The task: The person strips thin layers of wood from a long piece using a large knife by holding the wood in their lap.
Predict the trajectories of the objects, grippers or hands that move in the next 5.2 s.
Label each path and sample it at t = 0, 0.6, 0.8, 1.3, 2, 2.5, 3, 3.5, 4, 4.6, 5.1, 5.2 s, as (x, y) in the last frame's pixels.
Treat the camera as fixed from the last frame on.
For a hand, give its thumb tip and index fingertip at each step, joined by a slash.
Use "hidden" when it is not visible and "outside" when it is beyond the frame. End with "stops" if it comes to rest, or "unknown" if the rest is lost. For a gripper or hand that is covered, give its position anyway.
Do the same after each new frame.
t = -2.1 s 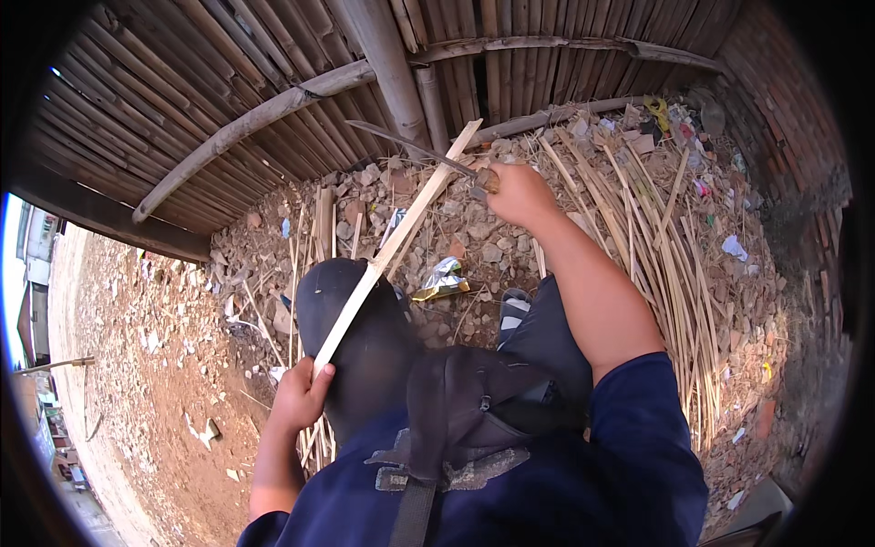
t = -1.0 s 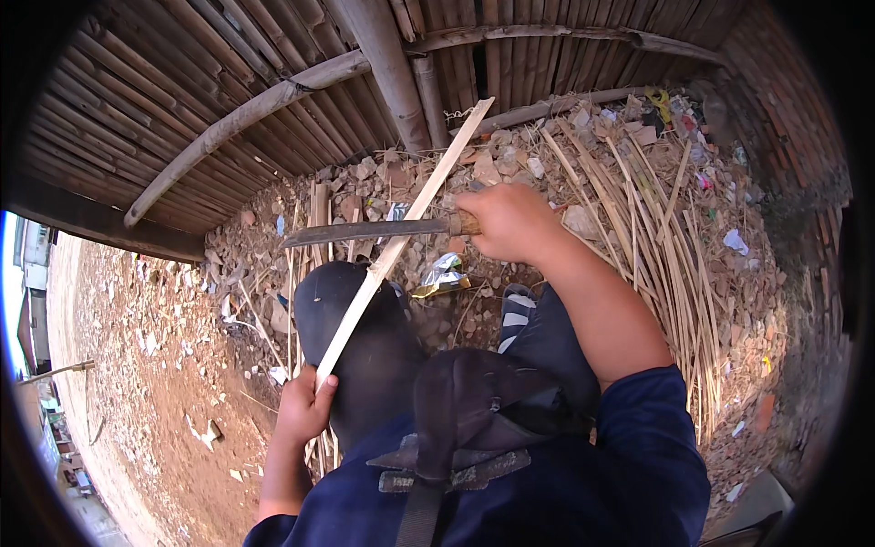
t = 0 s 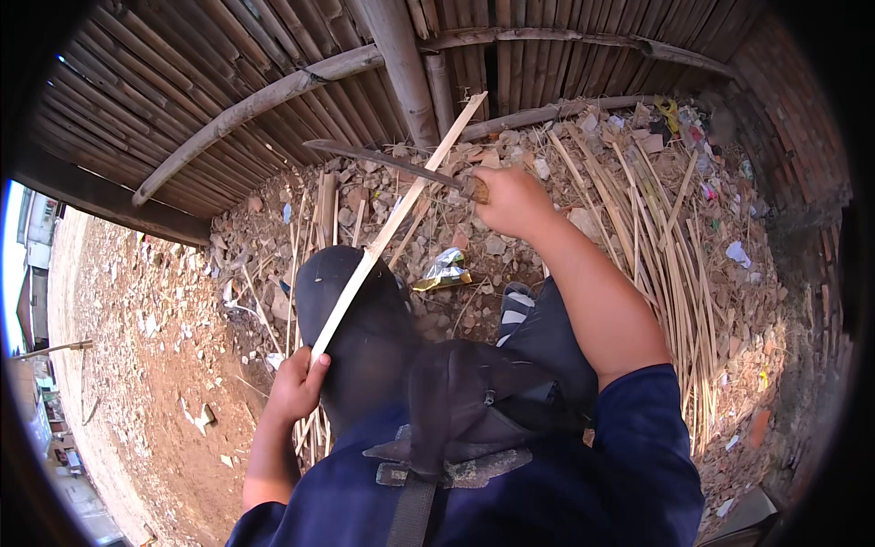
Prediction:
large knife with wooden handle: (403, 165) (394, 193) (447, 125) (420, 163) (400, 177) (403, 162) (371, 206) (386, 201) (431, 135) (417, 154) (403, 184) (442, 148)
right hand: (486, 204)/(475, 176) (485, 212)/(474, 194) (508, 179)/(506, 154) (493, 198)/(488, 181) (476, 219)/(467, 198) (478, 205)/(469, 180) (463, 223)/(453, 196) (483, 224)/(473, 200) (494, 187)/(487, 163) (497, 194)/(488, 167) (499, 209)/(489, 185) (514, 190)/(506, 175)

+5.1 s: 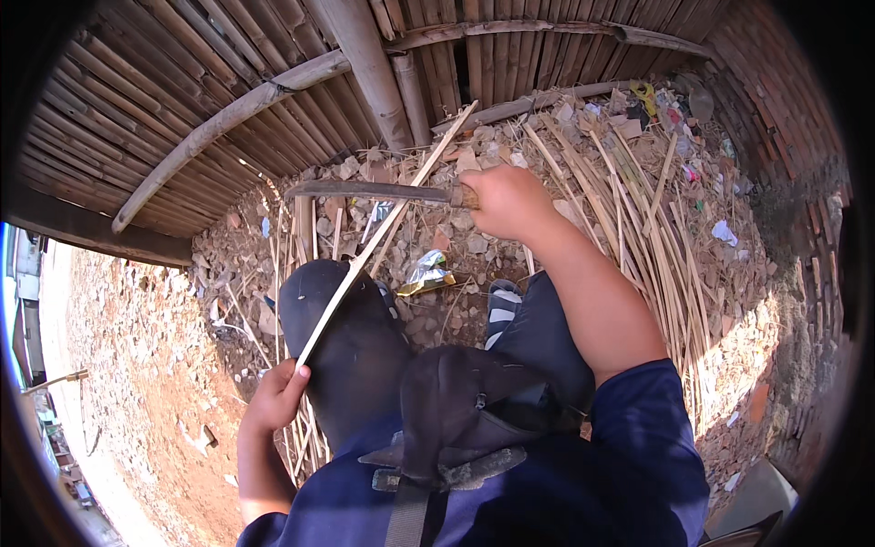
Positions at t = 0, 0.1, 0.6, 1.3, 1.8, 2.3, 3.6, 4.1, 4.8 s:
large knife with wooden handle: (383, 190) (420, 150) (434, 144) (493, 87) (554, 63) (554, 71) (622, 275) (617, 280) (645, 281)
wide pale bamboo strip: (362, 260) (368, 256) (371, 268) (369, 263) (309, 211) (252, 259) hidden hidden hidden
left hand: (307, 366)/(302, 387) (313, 366)/(304, 382) (310, 369)/(300, 384) (309, 368)/(300, 384) (271, 328)/(249, 345) (252, 363)/(241, 381) (292, 387)/(285, 385) (286, 387)/(279, 386) (282, 391)/(277, 390)
right hand: (482, 210)/(470, 186) (497, 189)/(488, 174) (515, 188)/(503, 166) (533, 157)/(543, 132) (545, 140)/(553, 139) (549, 140)/(557, 139) (613, 319)/(623, 317) (615, 337)/(619, 326) (639, 323)/(648, 315)

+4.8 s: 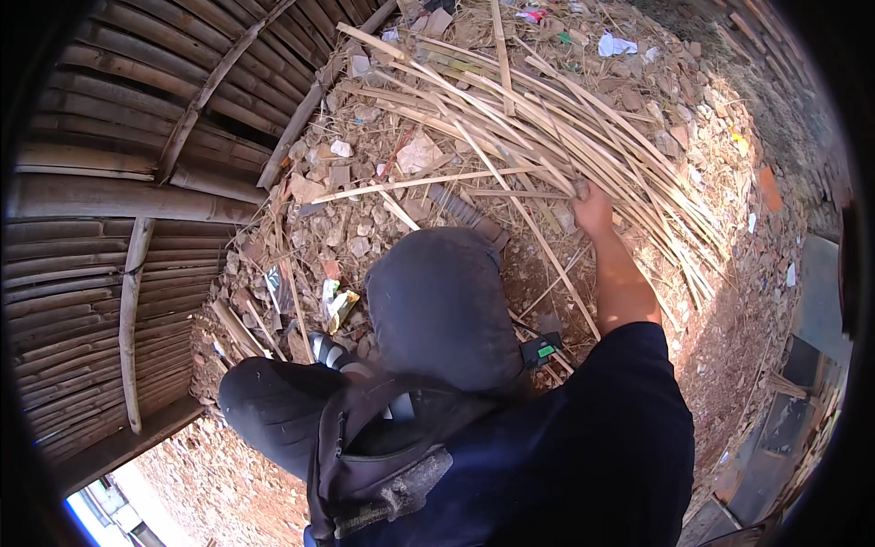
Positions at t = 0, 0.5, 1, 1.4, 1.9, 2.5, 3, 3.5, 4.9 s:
large knife with wooden handle: (547, 155) (515, 183) (518, 179) (513, 182) (509, 182) (531, 156) (459, 130) (260, 220) (228, 344)
narrow pale bamboo strip: hidden hidden hidden hidden hidden (566, 184) (508, 188) (294, 279) (255, 339)
left hand: (313, 463)/(314, 462) (313, 460)/(315, 460) (312, 465)/(315, 466) (314, 469)/(318, 469) (321, 475)/(326, 474) (310, 460)/(316, 457) (199, 409)/(192, 400) (235, 325)/(217, 308) (285, 452)/(293, 460)
right hand: (569, 200)/(575, 185) (537, 229)/(545, 220) (530, 228)/(543, 212) (536, 231)/(543, 216) (539, 234)/(546, 221) (570, 201)/(575, 180) (535, 206)/(535, 167) (373, 243)/(367, 211) (280, 305)/(267, 296)

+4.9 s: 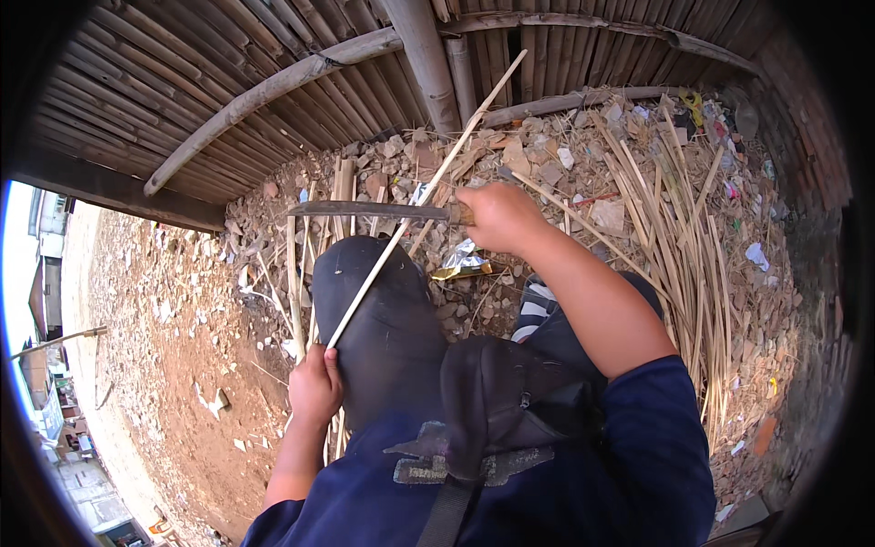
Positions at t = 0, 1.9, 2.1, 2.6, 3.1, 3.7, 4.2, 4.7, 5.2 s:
large knife with wooden handle: (383, 211) (458, 113) (393, 210) (458, 136) (452, 166) (389, 203) (500, 70) (394, 217) (414, 161)
narrow pale bamboo strip: (402, 228) (417, 208) (411, 216) (424, 218) (422, 229) (406, 219) (405, 221) (404, 205) (406, 211)
left hand: (330, 348)/(325, 360) (323, 357)/(319, 369) (322, 364)/(317, 374) (324, 357)/(318, 366) (312, 366)/(306, 371) (301, 385)/(298, 390) (298, 386)/(293, 394) (323, 364)/(316, 375) (322, 356)/(316, 370)
right hand: (477, 228)/(468, 211) (510, 182)/(507, 154) (493, 220)/(477, 199) (525, 183)/(518, 164) (521, 199)/(514, 181) (486, 220)/(479, 202) (533, 152)/(541, 131) (490, 223)/(476, 197) (484, 206)/(477, 189)

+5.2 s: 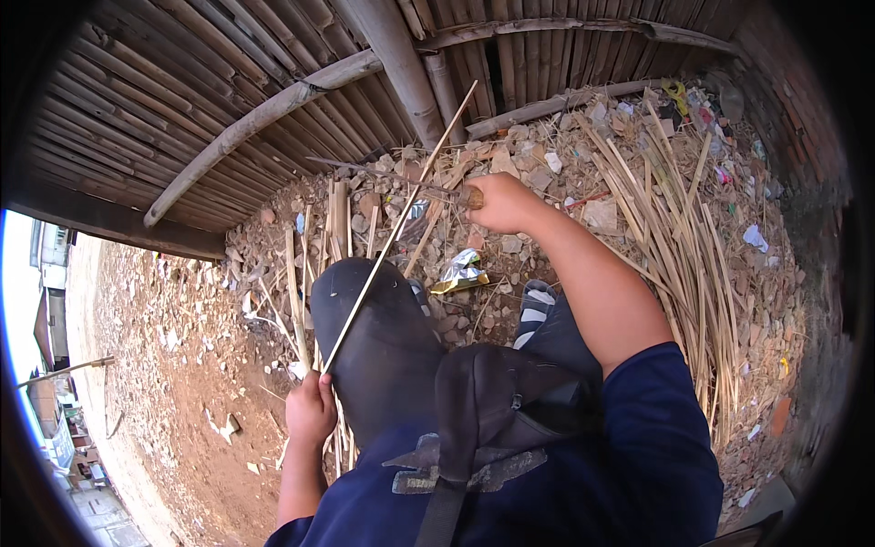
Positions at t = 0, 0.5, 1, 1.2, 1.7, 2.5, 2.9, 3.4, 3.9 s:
large knife with wooden handle: (399, 179) (406, 178) (386, 211) (460, 127) (435, 157) (425, 170) (421, 183) (406, 180) (430, 131)
narrow pale bamboo strip: (396, 228) (395, 234) (399, 236) (403, 239) (404, 242) (402, 242) (404, 245) (403, 235) (400, 224)
right hand: (471, 217)/(463, 201) (483, 206)/(471, 184) (480, 220)/(463, 202) (515, 184)/(509, 167) (504, 196)/(490, 181) (498, 211)/(484, 199) (497, 206)/(488, 194) (490, 207)/(477, 188) (500, 180)/(499, 162)

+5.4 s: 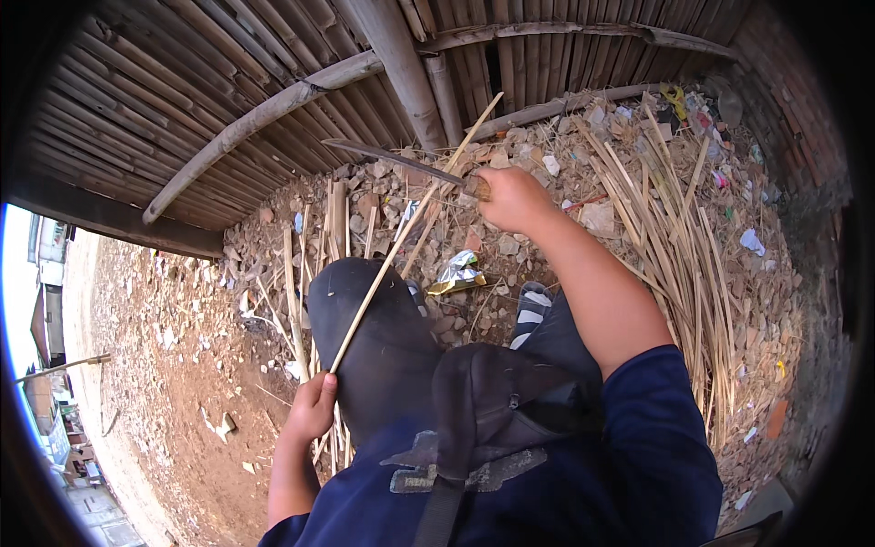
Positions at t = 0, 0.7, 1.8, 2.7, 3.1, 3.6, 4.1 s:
large knife with wooden handle: (410, 164) (408, 163) (383, 195) (382, 229) (387, 197) (434, 128) (443, 128)
left hand: (332, 374)/(332, 393) (331, 369)/(334, 395) (325, 367)/(327, 388) (322, 373)/(324, 397) (318, 376)/(321, 399) (316, 388)/(320, 412) (318, 384)/(319, 406)
right hand: (484, 204)/(474, 180) (480, 199)/(473, 183) (474, 210)/(464, 190) (475, 222)/(462, 208) (476, 212)/(462, 190) (502, 181)/(500, 156) (500, 182)/(498, 155)

